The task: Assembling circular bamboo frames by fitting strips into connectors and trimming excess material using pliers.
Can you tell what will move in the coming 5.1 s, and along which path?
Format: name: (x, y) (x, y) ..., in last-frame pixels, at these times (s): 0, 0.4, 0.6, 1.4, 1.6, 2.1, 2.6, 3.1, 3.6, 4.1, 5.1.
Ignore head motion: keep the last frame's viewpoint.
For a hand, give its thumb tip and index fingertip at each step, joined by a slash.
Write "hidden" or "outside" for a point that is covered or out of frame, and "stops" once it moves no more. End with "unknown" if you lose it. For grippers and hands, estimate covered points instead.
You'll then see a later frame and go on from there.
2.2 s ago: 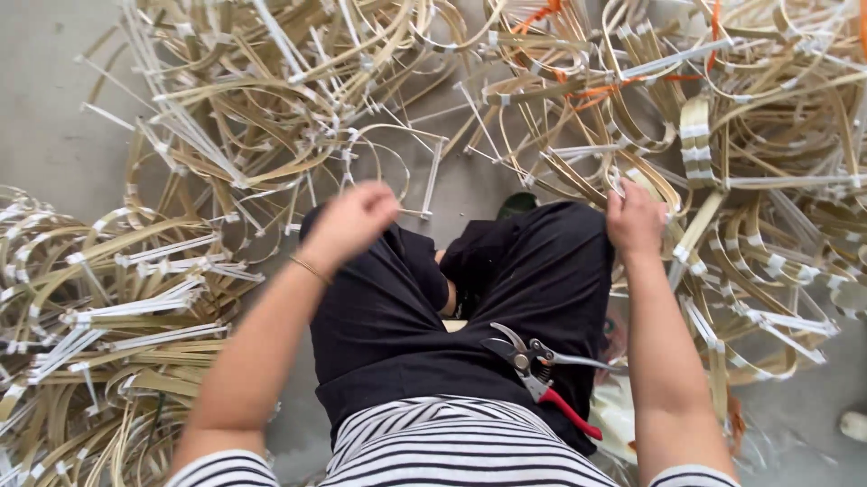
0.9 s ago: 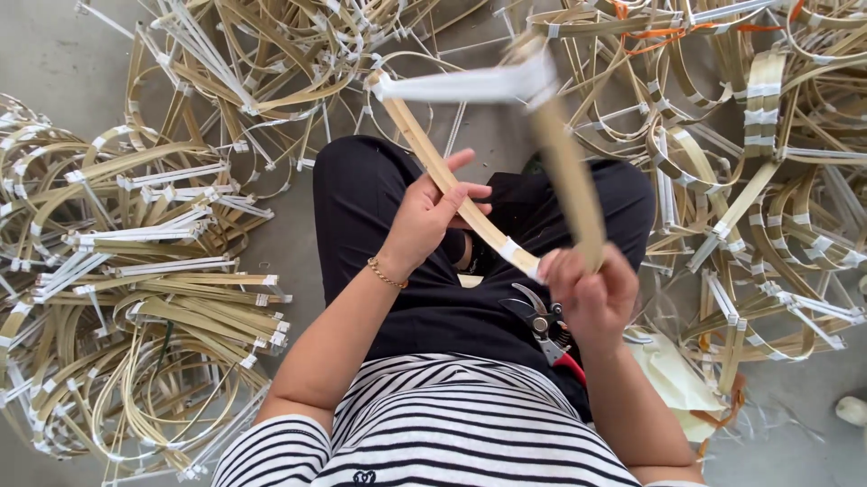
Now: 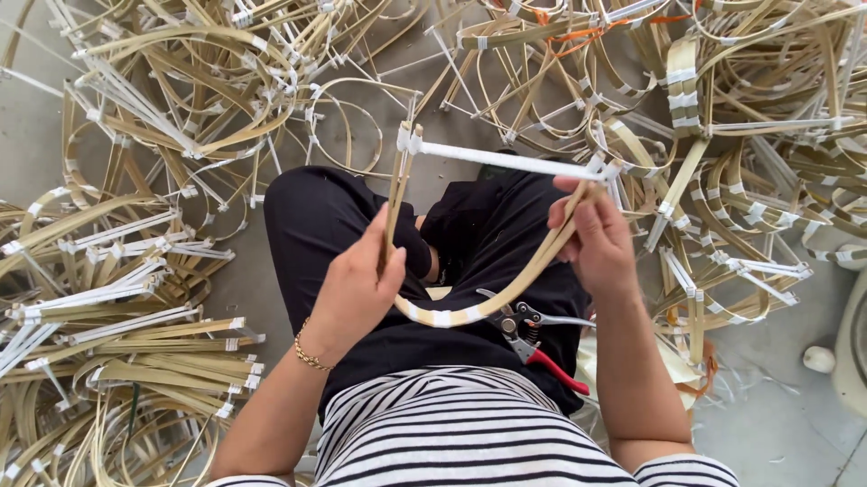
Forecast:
U-shaped bamboo frame with white crossbars: (488, 230) (465, 250) (471, 257) (414, 122) (390, 125) (440, 170) (461, 165) (480, 188) (497, 122) (535, 181) outside
small dark cloth: hidden hidden hidden (563, 295) (562, 278) (595, 185) (468, 205) (515, 100) (483, 202) (462, 207) (651, 229)
left hand: (403, 251)/(388, 197) (377, 201)/(368, 163) (380, 197)/(376, 166) (424, 222)/(426, 201) (420, 228)/(424, 206) (459, 248)/(469, 216) (439, 257)/(453, 232) (424, 261)/(440, 233) (384, 208)/(368, 171) (448, 249)/(457, 230) outside
right hand: (590, 201)/(566, 184) (553, 241)/(538, 223) (549, 257)/(541, 236) (575, 266)/(582, 260) (550, 288)/(576, 277) (573, 219)/(576, 190) (460, 186)/(468, 168) (491, 109)/(491, 110) (463, 200)/(450, 190) (443, 220)/(454, 184) (636, 210)/(641, 211)

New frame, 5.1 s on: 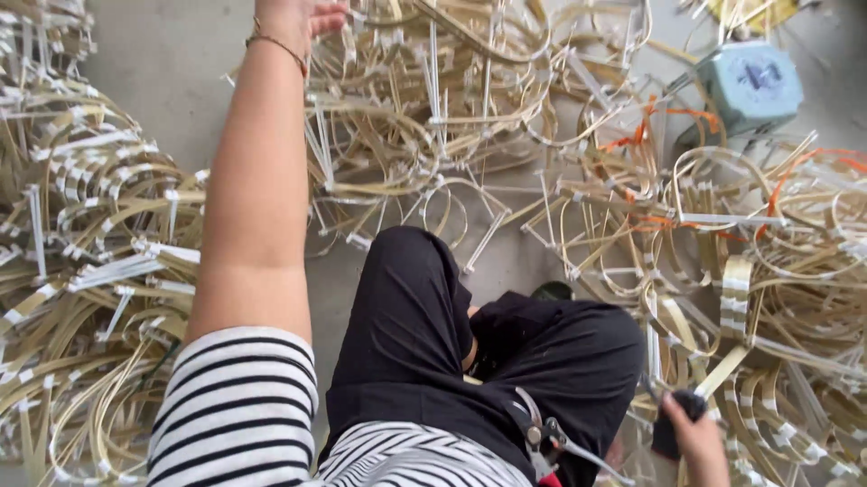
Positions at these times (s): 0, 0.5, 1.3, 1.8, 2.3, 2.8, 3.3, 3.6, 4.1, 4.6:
small dark cloth: (676, 421) (656, 432) (619, 452) hidden hidden hidden hidden hidden hidden hidden
U-shaped bamboo frame with white crossbars: hidden (665, 319) (728, 357) (713, 290) (546, 276) (507, 287) (505, 310) (579, 339) (613, 346) (500, 25)
U-shaped bamboo frame with white crossbars: hidden hidden hidden hidden hidden hidden hidden hidden (708, 335) (672, 377)
left hand: outside (431, 256)/(425, 228) (422, 263)/(419, 239) (469, 281)/(471, 271) (496, 287)/(506, 269) (486, 294)/(495, 284) (459, 255)/(462, 265) (506, 334)/(514, 280) (528, 387)/(548, 330) (453, 113)/(437, 89)

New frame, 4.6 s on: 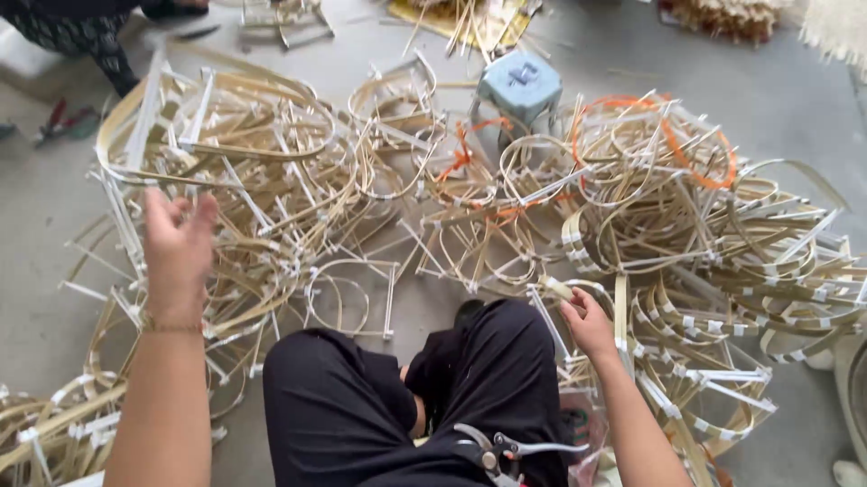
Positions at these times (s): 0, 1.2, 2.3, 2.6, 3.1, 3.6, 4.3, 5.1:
U-shaped bamboo frame with white crossbars: (562, 304) (432, 285) (435, 310) (466, 300) (386, 320) (363, 336) (310, 190) hidden
U-shaped bamboo frame with white crossbars: hidden hidden hidden hidden (547, 307) (547, 307) (583, 295) (622, 289)
left hand: (221, 211)/(199, 197) (362, 322)/(394, 314) (394, 372)/(384, 337) (399, 364)/(392, 331) (377, 332)/(386, 328) (374, 333)/(385, 336) (222, 201)/(219, 189) (381, 341)/(383, 332)
right hand: (566, 306)/(574, 289) (503, 348)/(500, 327) (484, 323)/(493, 299) (492, 335)/(493, 314) (449, 413)/(448, 371) (455, 424)/(451, 380) (555, 309)/(558, 293) (630, 284)/(632, 281)

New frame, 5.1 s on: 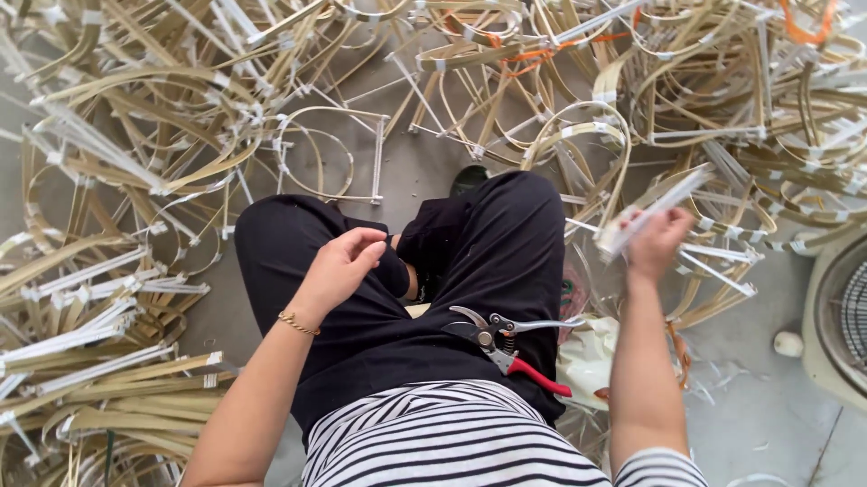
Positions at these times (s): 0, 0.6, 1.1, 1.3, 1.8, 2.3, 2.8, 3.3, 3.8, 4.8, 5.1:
U-shaped bamboo frame with white crossbars: (650, 216) (412, 202) (377, 205) (434, 176) (507, 215) (340, 188) outside hidden hidden hidden hidden
U-shaped bamboo frame with white bindings: (580, 152) (580, 152) (580, 152) (580, 152) (580, 152) (580, 152) (580, 152) (580, 152) (580, 152) (593, 130) (650, 145)
left hand: (382, 246)/(384, 235) (369, 221)/(378, 193) (351, 214)/(363, 195) (361, 226)/(366, 201) (429, 317)/(417, 274) (326, 264)/(324, 239) (57, 230)/(78, 220) (176, 120)/(186, 131) (302, 226)/(273, 203) (317, 247)/(288, 215) (318, 244)/(289, 213)
right hand: (656, 211)/(659, 209) (594, 232)/(549, 199) (461, 300)/(456, 256) (503, 234)/(499, 206) (499, 223)/(489, 195) (496, 229)/(483, 208) (505, 223)/(495, 210) (525, 215)/(521, 205) (568, 164)/(568, 149) (592, 115)/(583, 118) (686, 123)/(677, 119)

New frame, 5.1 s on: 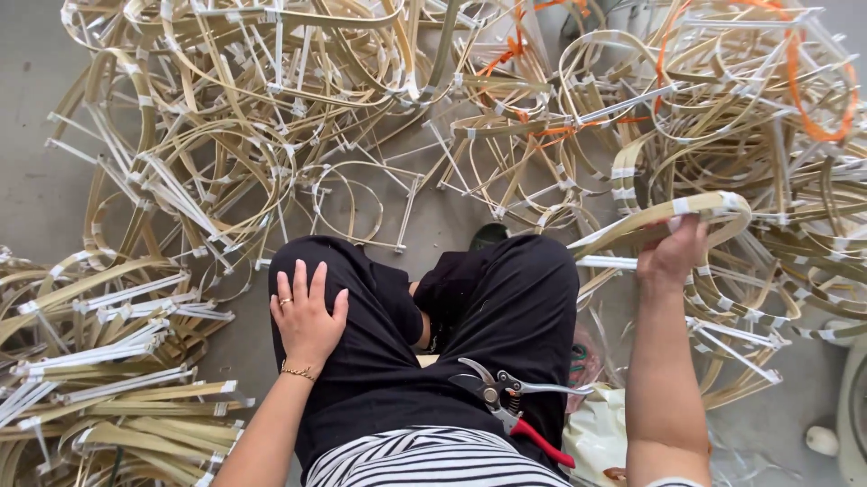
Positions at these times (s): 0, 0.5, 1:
U-shaped bamboo frame with white bindings: (664, 227) (589, 214) (576, 227)
right hand: (699, 208)/(691, 203) (710, 196)/(654, 174) (546, 228)/(563, 215)

